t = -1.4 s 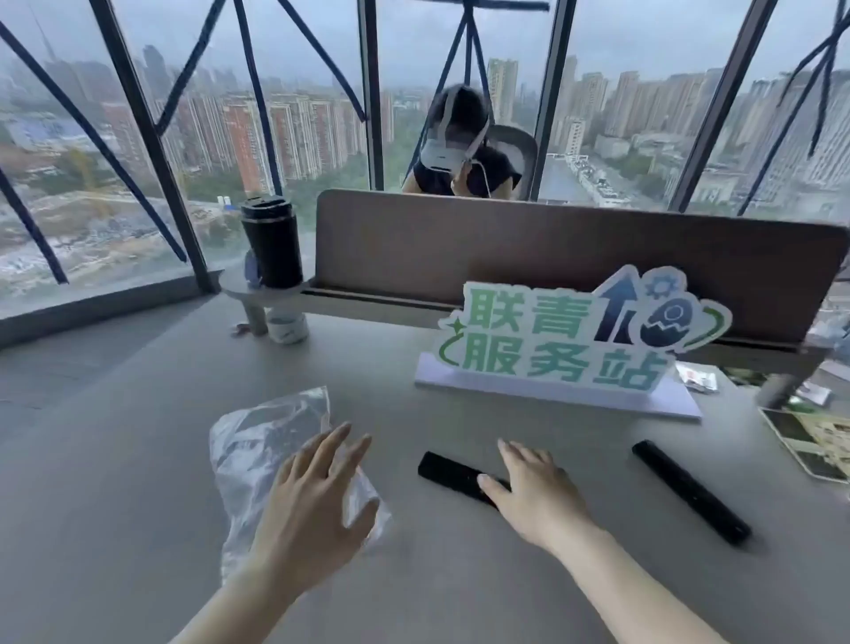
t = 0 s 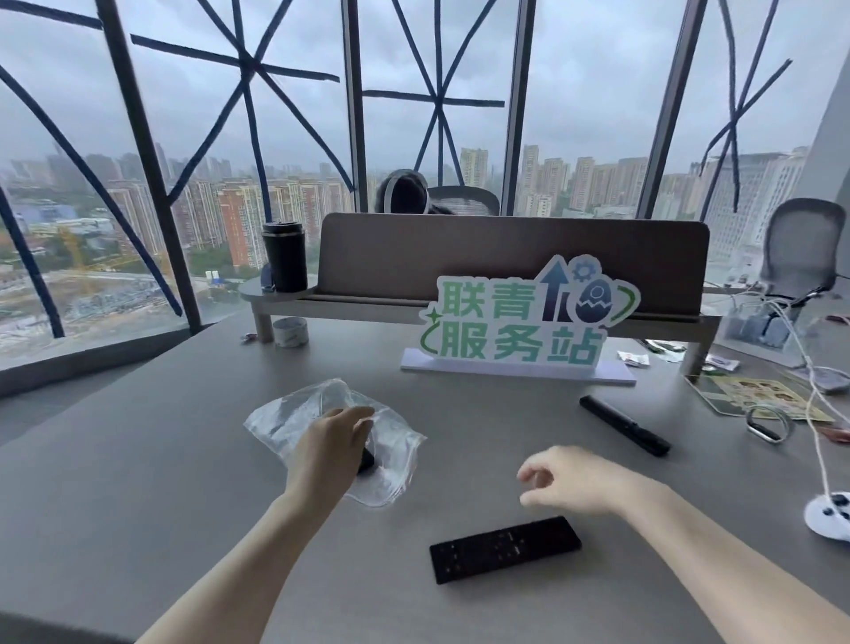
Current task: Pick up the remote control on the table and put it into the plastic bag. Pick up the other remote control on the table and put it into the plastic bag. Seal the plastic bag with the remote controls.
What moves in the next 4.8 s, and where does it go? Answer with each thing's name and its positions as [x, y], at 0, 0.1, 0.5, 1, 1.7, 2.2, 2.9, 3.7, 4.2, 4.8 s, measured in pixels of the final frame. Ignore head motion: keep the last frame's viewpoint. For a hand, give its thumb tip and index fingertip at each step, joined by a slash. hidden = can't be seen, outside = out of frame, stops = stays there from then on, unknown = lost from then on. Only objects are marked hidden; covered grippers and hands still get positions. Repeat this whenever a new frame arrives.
clear plastic zip bag: [335, 441] [336, 438] [338, 440] [352, 442] [436, 441] [414, 458] [400, 464] [455, 450] [495, 450] [495, 434]
black remote control: [361, 458] [361, 458] [361, 458] [361, 458] [361, 458] hidden hidden [411, 498] [441, 495] [429, 477]
black remote control: [505, 548] [504, 550] [504, 477] [416, 438] [416, 438] hidden hidden [448, 515] [485, 512] [472, 492]
slim black remote control: [624, 425] [624, 425] [624, 425] [624, 425] [636, 433] [511, 465] [443, 492] [493, 504] [525, 504] [514, 494]
left hand: [366, 419]/[374, 410] [376, 423]/[385, 417] [391, 425]/[398, 423] [390, 416]/[400, 417] [509, 396]/[515, 393] [471, 404]/[474, 404] [428, 500]/[430, 467] [399, 330]/[399, 311] [422, 325]/[422, 326] [471, 306]/[472, 307]
right hand: [519, 501]/[517, 483] [534, 538]/[533, 509] [522, 495]/[538, 512] [496, 447]/[486, 460] [639, 445]/[645, 450] [530, 468]/[535, 485] [486, 460]/[481, 467] [536, 309]/[556, 333] [545, 298]/[542, 313] [481, 312]/[485, 317]

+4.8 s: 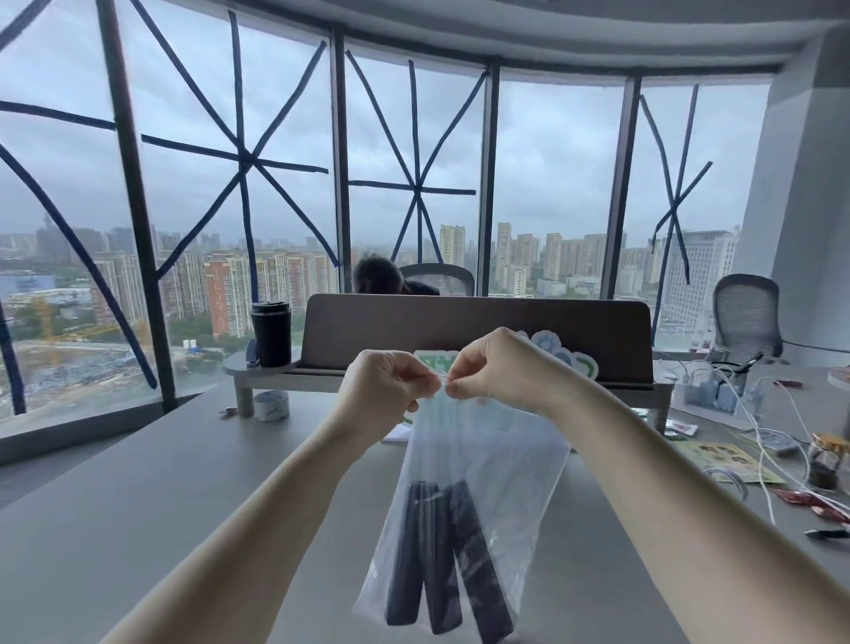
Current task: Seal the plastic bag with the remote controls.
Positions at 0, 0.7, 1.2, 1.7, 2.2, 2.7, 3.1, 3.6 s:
clear plastic zip bag: [461, 502] [458, 498] [453, 495] [454, 493] [429, 493] [389, 483] [371, 467] [316, 383]
black remote control: [406, 555] [403, 553] [397, 550] [408, 545] [392, 545] [363, 537] [356, 521] [317, 410]
black remote control: [440, 560] [437, 556] [431, 555] [447, 562] [449, 574] [411, 562] [401, 537] [343, 416]
slim black remote control: [479, 562] [474, 557] [468, 556] [473, 556] [454, 552] [422, 542] [406, 514] [337, 400]
left hand: [436, 384]/[437, 385] [431, 380]/[433, 385] [427, 376]/[428, 382] [426, 376]/[425, 380] [387, 371]/[390, 376] [339, 369]/[341, 370] [301, 370]/[304, 368] [255, 346]/[257, 342]
right hand: [445, 390]/[448, 394] [444, 383]/[449, 389] [440, 382]/[447, 392] [437, 377]/[441, 387] [470, 394]/[479, 411] [481, 398]/[487, 416] [440, 374]/[467, 394] [363, 336]/[366, 348]

